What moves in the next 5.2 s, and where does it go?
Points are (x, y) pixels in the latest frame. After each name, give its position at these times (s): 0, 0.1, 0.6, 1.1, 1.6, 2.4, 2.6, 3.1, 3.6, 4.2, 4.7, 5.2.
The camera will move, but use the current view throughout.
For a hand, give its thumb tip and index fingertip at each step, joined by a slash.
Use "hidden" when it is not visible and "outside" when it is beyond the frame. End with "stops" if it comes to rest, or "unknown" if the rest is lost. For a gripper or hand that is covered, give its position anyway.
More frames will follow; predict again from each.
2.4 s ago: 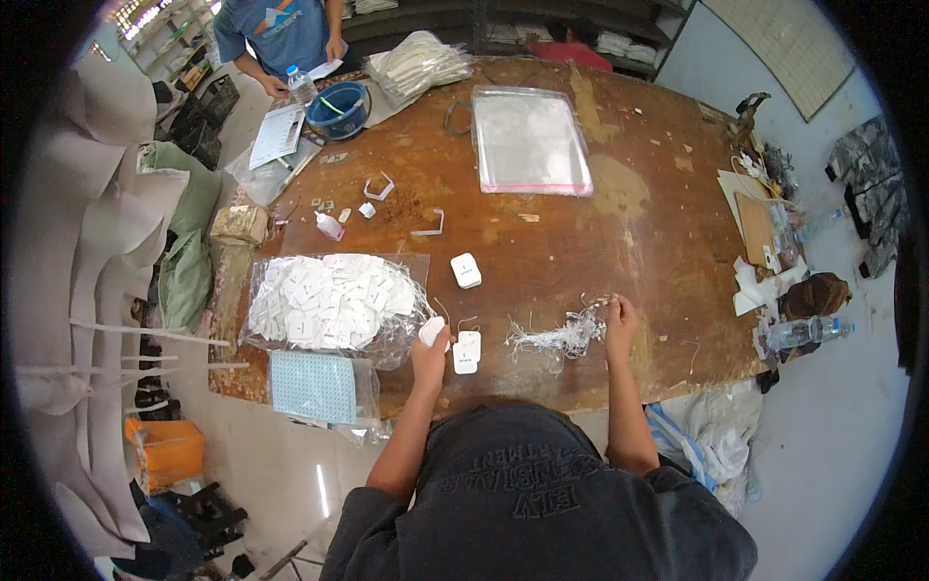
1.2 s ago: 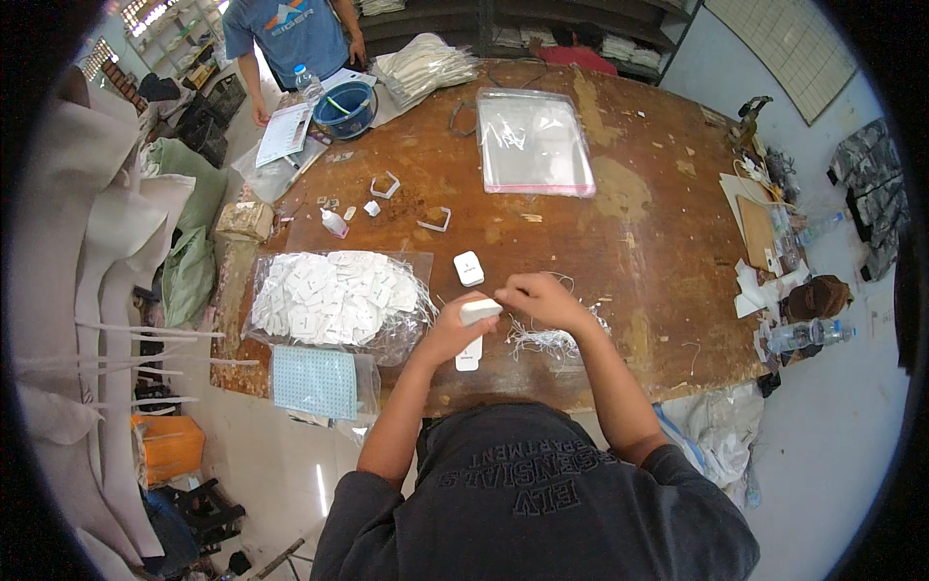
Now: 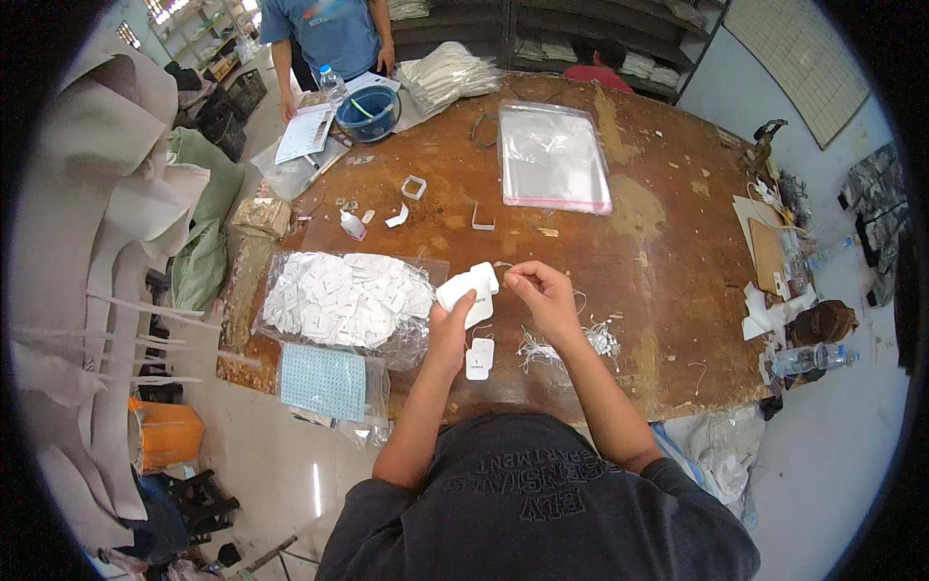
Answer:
stack of white tags: (462, 293) (466, 291) (472, 279) (462, 265) (446, 249) (476, 311) (474, 319) (478, 306) (469, 338) (438, 316) (461, 288) (462, 293)
white tag string: (501, 266) (503, 270) (512, 265) (496, 241) (480, 215) (481, 300) (484, 305) (498, 290) (524, 314) (487, 327) hidden hidden
white tag string: (582, 301) (582, 301) (582, 301) (582, 301) (582, 301) (582, 301) (582, 301) (582, 301) (569, 289) (557, 289) (494, 270) (485, 263)
left hand: (472, 292)/(473, 281) (475, 290)/(476, 279) (486, 276)/(484, 265) (478, 262)/(477, 247) (470, 241)/(469, 230) (479, 324)/(488, 306) (478, 332)/(485, 315) (485, 319)/(495, 303) (480, 338)/(475, 327) (446, 314)/(444, 306) (479, 284)/(475, 275) (481, 288)/(474, 274)
right hand: (510, 277)/(506, 277) (513, 275)/(507, 268) (518, 264)/(515, 267) (499, 250)/(499, 251) (482, 224)/(486, 226) (488, 293)/(486, 300) (492, 305)/(483, 308) (502, 293)/(492, 291) (554, 296)/(558, 298) (567, 276)/(566, 269) (494, 277)/(496, 276) (489, 269)/(491, 268)

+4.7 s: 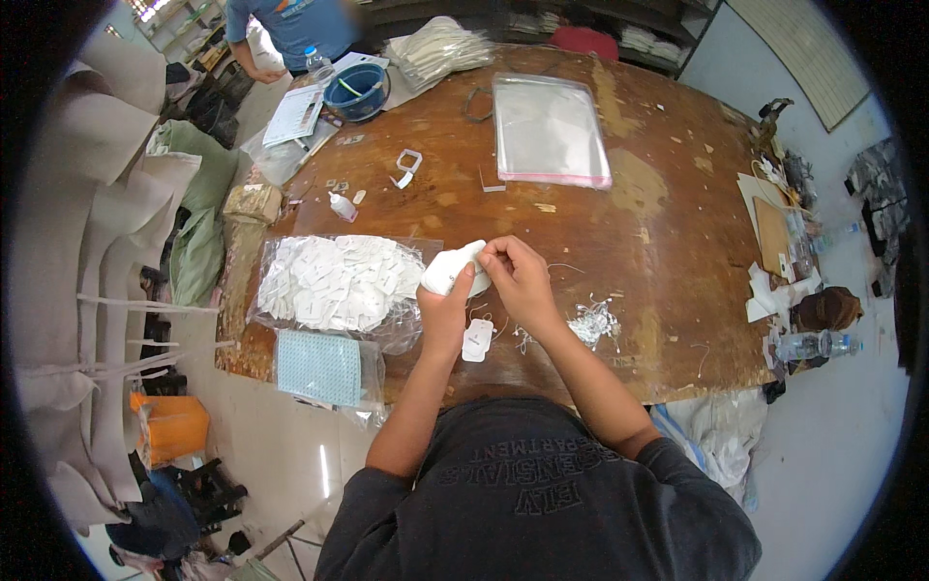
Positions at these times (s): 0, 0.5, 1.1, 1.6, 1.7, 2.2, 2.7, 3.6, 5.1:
stack of white tags: (451, 270) (452, 275) (454, 314) (425, 313) (432, 300) (448, 270) (444, 274) (466, 328) (470, 293)
white tag string: (483, 251) (475, 244) (493, 323) hidden hidden hidden hidden hidden hidden
white tag string: (568, 267) (568, 267) (568, 267) (557, 264) (546, 266) (489, 250) (449, 251) hidden hidden
white tag string: hidden hidden hidden hidden hidden hidden hidden (602, 309) (518, 282)
left hand: (469, 266)/(466, 256) (472, 269)/(464, 255) (469, 313)/(462, 307) (427, 309)/(431, 304) (436, 297)/(435, 290) (464, 264)/(461, 255) (466, 266)/(458, 256) (479, 328)/(470, 324) (491, 298)/(491, 293)
right hand: (485, 258)/(488, 257) (479, 250)/(482, 249) (566, 237)/(572, 240) (570, 275)/(569, 268) (552, 269)/(551, 262) (493, 252)/(497, 249) (473, 250)/(477, 248) (597, 310)/(603, 313) (546, 277)/(549, 289)

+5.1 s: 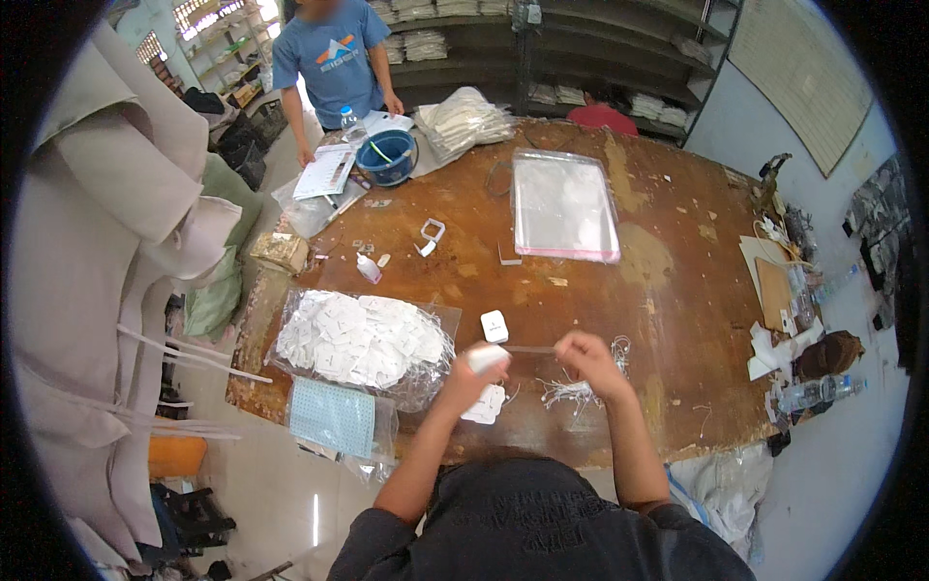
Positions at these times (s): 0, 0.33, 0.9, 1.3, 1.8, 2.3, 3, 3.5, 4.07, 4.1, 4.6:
stack of white tags: (486, 359) (489, 342) (475, 347) (475, 352) (499, 361) (458, 390) (452, 381) (515, 384) (491, 363) (493, 363) (480, 346)
white tag string: (531, 350) (553, 322) (504, 331) (502, 332) (510, 343) hidden hidden hidden hidden hidden hidden
white tag string: hidden hidden hidden hidden hidden (618, 355) (648, 327) (535, 382) (524, 355) (523, 353) (511, 326)
left hand: (506, 364)/(506, 360) (500, 339)/(502, 328) (495, 342)/(492, 337) (496, 345)/(491, 338) (504, 369)/(514, 356) (475, 393)/(469, 389) (467, 380)/(465, 379) (529, 393)/(528, 387) (501, 362)/(505, 356) (505, 361)/(507, 355) (496, 341)/(494, 333)
right hand: (557, 346)/(559, 357) (553, 324)/(561, 334) (509, 334)/(515, 334) (507, 335)/(510, 332) (519, 339)/(513, 349) (612, 360)/(620, 362) (650, 337)/(647, 336) (534, 377)/(533, 373) (567, 332)/(568, 341) (554, 334)/(556, 344) (517, 327)/(518, 330)

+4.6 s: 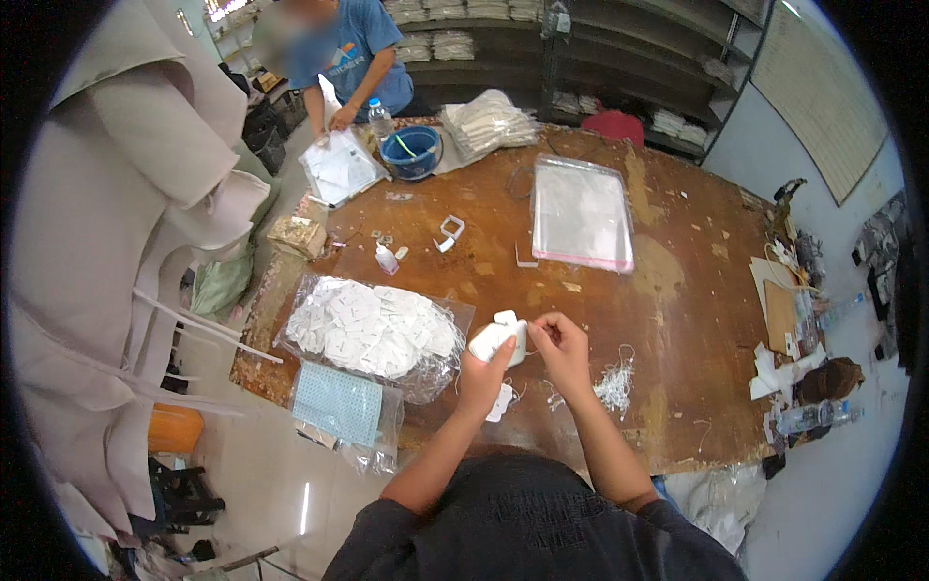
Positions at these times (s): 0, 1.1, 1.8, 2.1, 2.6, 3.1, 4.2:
stack of white tags: (495, 341) (494, 347) (523, 394) (528, 389) (460, 391) (504, 364) (510, 338)
white tag string: (527, 324) (522, 315) (545, 363) (541, 364) hidden hidden hidden
white tag string: hidden hidden hidden (628, 350) (625, 348) (601, 324) (545, 325)
left hand: (511, 338)/(510, 330) (513, 336)/(507, 330) (529, 397)/(535, 387) (525, 394)/(532, 385) (471, 394)/(463, 390) (516, 367)/(514, 361) (523, 337)/(522, 329)
right hand: (533, 325)/(534, 329) (525, 320)/(525, 323) (542, 362)/(544, 368) (543, 362)/(539, 369) (619, 357)/(623, 355) (608, 333)/(604, 325) (545, 330)/(545, 327)

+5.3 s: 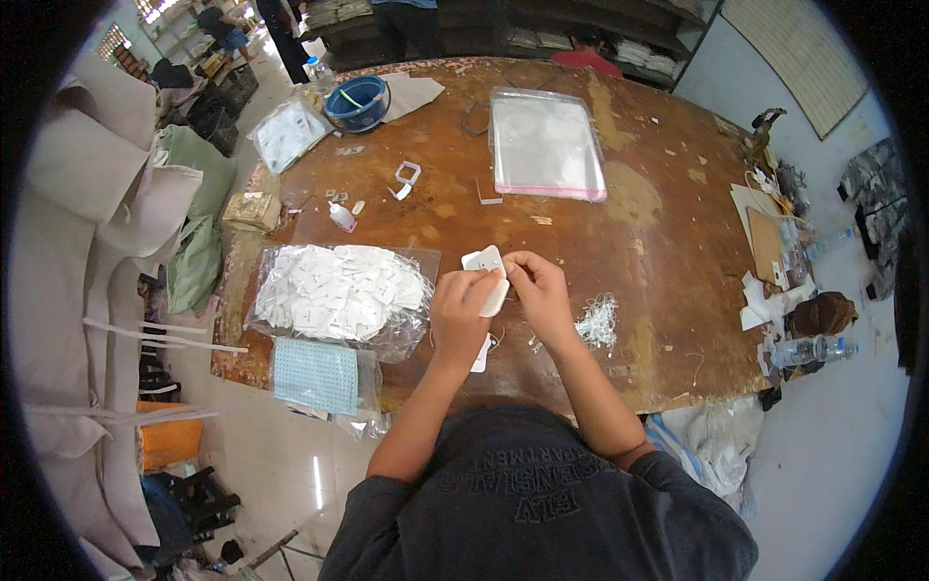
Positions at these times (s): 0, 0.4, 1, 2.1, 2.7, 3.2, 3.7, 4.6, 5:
stack of white tags: (489, 289) (495, 320) (450, 319) (496, 321) (502, 331) (479, 305) (469, 294) (495, 329) (451, 331)
white tag string: (504, 263) (528, 291) hidden hidden hidden hidden hidden hidden hidden
white tag string: hidden hidden (609, 308) (522, 308) (549, 299) (504, 288) (500, 271) (531, 301) hidden
left hand: (493, 288)/(496, 271) (504, 325)/(497, 312) (464, 319)/(456, 320) (511, 326)/(514, 312) (520, 336)/(520, 332) (488, 301)/(491, 292) (491, 293)/(483, 282) (503, 331)/(499, 316) (467, 330)/(465, 330)
right hand: (503, 264)/(499, 263) (547, 260)/(554, 271) (609, 311)/(612, 314) (537, 296)/(528, 291) (589, 263)/(579, 262) (508, 289)/(515, 297) (505, 281)/(507, 282) (548, 276)/(552, 287) (608, 313)/(611, 318)

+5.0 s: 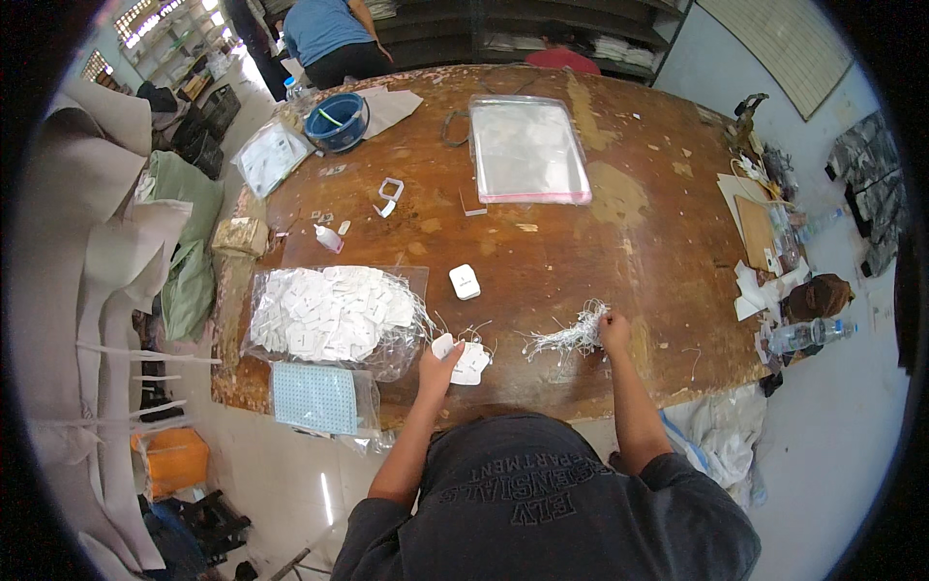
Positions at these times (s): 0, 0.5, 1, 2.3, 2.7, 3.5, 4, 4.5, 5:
stack of white tags: (444, 346) (456, 340) (462, 335) (457, 330) (444, 324) (470, 335) (495, 357) (437, 343) (460, 343)
white tag string: (604, 315) (627, 291) (627, 268) (521, 302) (471, 306) (474, 316) (516, 328) hidden hidden
left hand: (460, 344)/(458, 343) (471, 340)/(470, 341) (476, 334)/(475, 335) (462, 325)/(470, 319) (455, 320)/(453, 317) (474, 344)/(480, 328) (497, 355)/(499, 342) (440, 345)/(445, 342) (469, 341)/(471, 339)
right hand: (601, 314)/(605, 319) (622, 300)/(626, 310) (622, 285)/(620, 287) (523, 309)/(527, 318) (477, 309)/(478, 307) (477, 311)/(476, 318) (519, 308)/(523, 323) (610, 318)/(610, 324) (614, 298)/(617, 305)

